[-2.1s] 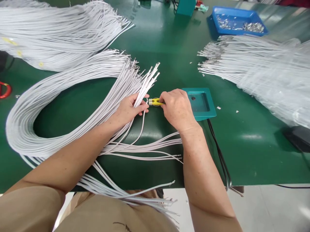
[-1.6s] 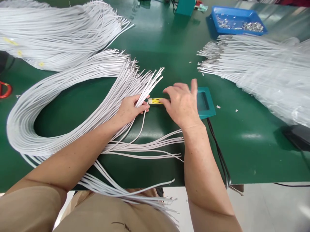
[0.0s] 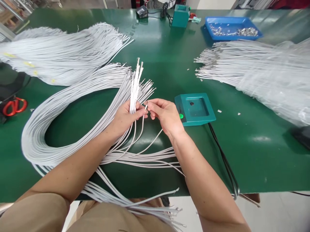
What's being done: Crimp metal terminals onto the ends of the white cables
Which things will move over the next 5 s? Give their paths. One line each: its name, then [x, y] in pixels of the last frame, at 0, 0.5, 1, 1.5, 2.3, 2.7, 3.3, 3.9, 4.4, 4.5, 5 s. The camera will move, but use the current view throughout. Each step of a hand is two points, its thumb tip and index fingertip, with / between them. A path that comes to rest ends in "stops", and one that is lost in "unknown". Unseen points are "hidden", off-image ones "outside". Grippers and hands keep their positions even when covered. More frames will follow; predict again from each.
handful of white cables: [133, 108] [136, 111] [132, 110] [134, 108] [139, 110] [140, 110] [134, 108] [135, 107] [133, 109] [133, 108] [134, 112]
white cable: [142, 128] [144, 132] [142, 129] [141, 130] [144, 132] [145, 132] [144, 117] [152, 143] stops
white cable: hidden hidden hidden hidden hidden hidden hidden [141, 126] [139, 129] [139, 128] [139, 133]
left hand: [149, 110]/[138, 109] [151, 113]/[142, 114] [148, 110]/[140, 109] [146, 110]/[148, 103] [150, 112]/[149, 103] [151, 114]/[150, 106] [146, 111]/[144, 107] [145, 108]/[146, 102] [149, 113]/[143, 109] stops
right hand: [146, 102]/[147, 105] [148, 95]/[148, 108] [148, 99]/[148, 107] [149, 105]/[146, 110] [167, 107]/[161, 108] [171, 99]/[173, 92] [137, 135]/[139, 136] [141, 118]/[144, 127] [145, 105]/[147, 110] [145, 105]/[147, 109] [144, 97]/[150, 111]

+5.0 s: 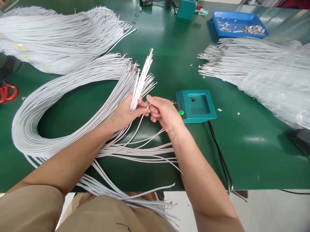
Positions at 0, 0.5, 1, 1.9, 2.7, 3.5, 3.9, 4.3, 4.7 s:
handful of white cables: [134, 105] [133, 103] [136, 106] [137, 102] [140, 103] [138, 98] [136, 102] [134, 104] [134, 104]
white cable: [139, 127] [137, 123] [137, 125] [139, 125] [140, 125] [157, 136] stops
left hand: [151, 109]/[142, 104] [148, 105]/[147, 93] [149, 108]/[149, 104] [149, 107]/[147, 99] [151, 108]/[149, 101] [146, 102]/[145, 100] [151, 108]/[142, 106] stops
right hand: [146, 89]/[151, 105] [144, 97]/[145, 101] [151, 103]/[150, 106] [163, 101]/[161, 102] [175, 96]/[178, 85] [139, 118]/[145, 127] [149, 96]/[150, 100] [151, 89]/[151, 99] [152, 91]/[154, 104]

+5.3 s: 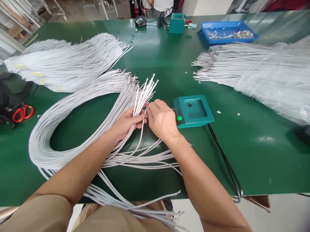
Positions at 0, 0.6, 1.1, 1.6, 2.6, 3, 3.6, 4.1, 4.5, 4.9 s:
handful of white cables: [137, 112] [140, 113] [142, 113] [139, 116] [146, 131] [145, 135] [136, 129] [138, 108] stops
small bunch of white cables: [143, 159] [143, 159] [143, 159] [143, 159] [143, 159] [143, 159] [148, 163] [135, 206] hidden hidden
white cable: [142, 130] [144, 131] [145, 132] [144, 134] [158, 152] [167, 164] hidden hidden hidden hidden
white cable: hidden hidden hidden hidden hidden hidden hidden [139, 135] [137, 130] [139, 128]
left hand: [148, 116]/[149, 108] [151, 116]/[150, 107] [151, 117]/[151, 112] [149, 120]/[147, 117] [163, 143]/[151, 136] [161, 143]/[153, 136] [149, 124]/[146, 120] [152, 115]/[145, 111] [149, 114]/[142, 109] [148, 113]/[142, 110]
right hand: [150, 108]/[146, 112] [166, 110]/[160, 112] [171, 102]/[173, 93] [166, 98]/[163, 101] [174, 125]/[169, 130] [169, 136]/[172, 135] [139, 165]/[146, 158] [152, 123]/[153, 133] [145, 105]/[145, 108] [148, 103]/[148, 110]

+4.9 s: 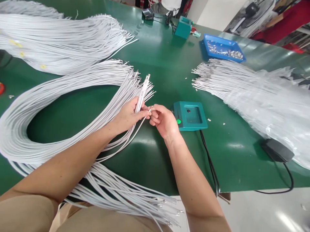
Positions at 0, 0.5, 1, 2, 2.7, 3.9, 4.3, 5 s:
handful of white cables: [139, 107] [138, 107] [141, 107] [141, 109] [138, 100] [140, 109] stops
white cable: [139, 127] [139, 126] [142, 126] [141, 129] [136, 155] [158, 149] stops
left hand: [151, 112]/[144, 108] [150, 112]/[144, 109] [150, 112]/[150, 104] [148, 115]/[149, 107] [145, 100]/[145, 101] [154, 114]/[147, 110] [153, 115]/[145, 111] [152, 113]/[151, 105]
right hand: [153, 103]/[151, 110] [152, 103]/[151, 110] [153, 108]/[151, 112] [170, 106]/[172, 99] [128, 144]/[133, 148] [152, 108]/[152, 111] [157, 103]/[157, 115] [153, 106]/[152, 109]

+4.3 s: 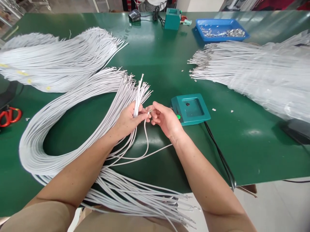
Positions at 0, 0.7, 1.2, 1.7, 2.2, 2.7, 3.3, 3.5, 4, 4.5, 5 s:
handful of white cables: [136, 112] [135, 111] [137, 110] [138, 110] [140, 111] [132, 107] [144, 116] [139, 110] [136, 112] stops
white cable: [146, 134] [146, 133] [146, 133] [147, 133] [148, 133] [141, 119] [162, 149] stops
white cable: hidden hidden hidden hidden hidden hidden [148, 128] [147, 128] [145, 129] [146, 135] [145, 132]
left hand: [150, 114]/[142, 112] [149, 113]/[147, 105] [149, 112]/[146, 105] [148, 114]/[146, 106] [148, 115]/[148, 108] [145, 110]/[140, 103] [154, 120]/[153, 117] [152, 113]/[146, 114] [152, 115]/[143, 112] [153, 118]/[145, 115] [151, 115]/[150, 104]
right hand: [150, 103]/[153, 114] [147, 106]/[147, 109] [156, 108]/[154, 108] [164, 109]/[159, 110] [167, 103]/[169, 95] [133, 136]/[138, 136] [151, 104]/[154, 108] [146, 107]/[150, 113] [149, 107]/[148, 108] [149, 103]/[153, 115] [149, 106]/[148, 109]

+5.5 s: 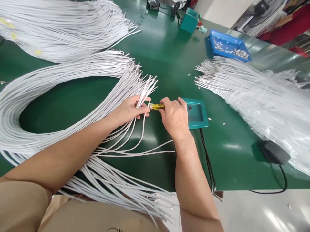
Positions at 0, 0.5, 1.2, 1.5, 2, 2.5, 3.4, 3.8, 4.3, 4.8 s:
handful of white cables: [140, 103] [140, 105] [137, 102] [138, 100] [146, 111] [142, 107] [140, 105] [142, 108] [142, 106] [138, 102]
white cable: [144, 126] [143, 127] [141, 125] [143, 113] [161, 156] stops
white cable: hidden hidden hidden hidden [153, 113] [143, 126] [145, 126] [146, 128] [145, 126] [141, 125]
left hand: [151, 109]/[151, 100] [150, 111]/[150, 102] [147, 109]/[147, 99] [151, 106]/[147, 103] [156, 118]/[151, 115] [154, 114]/[147, 109] [156, 112]/[147, 107] [156, 115]/[147, 110] [154, 111]/[158, 99] [150, 108]/[152, 98]
right hand: [163, 107]/[160, 104] [165, 107]/[161, 109] [173, 101]/[178, 92] [129, 135]/[135, 138] [161, 96]/[162, 105] [156, 100]/[156, 105] [156, 103]/[157, 108] [158, 97]/[154, 109] [153, 102]/[152, 103] [158, 103]/[157, 102]

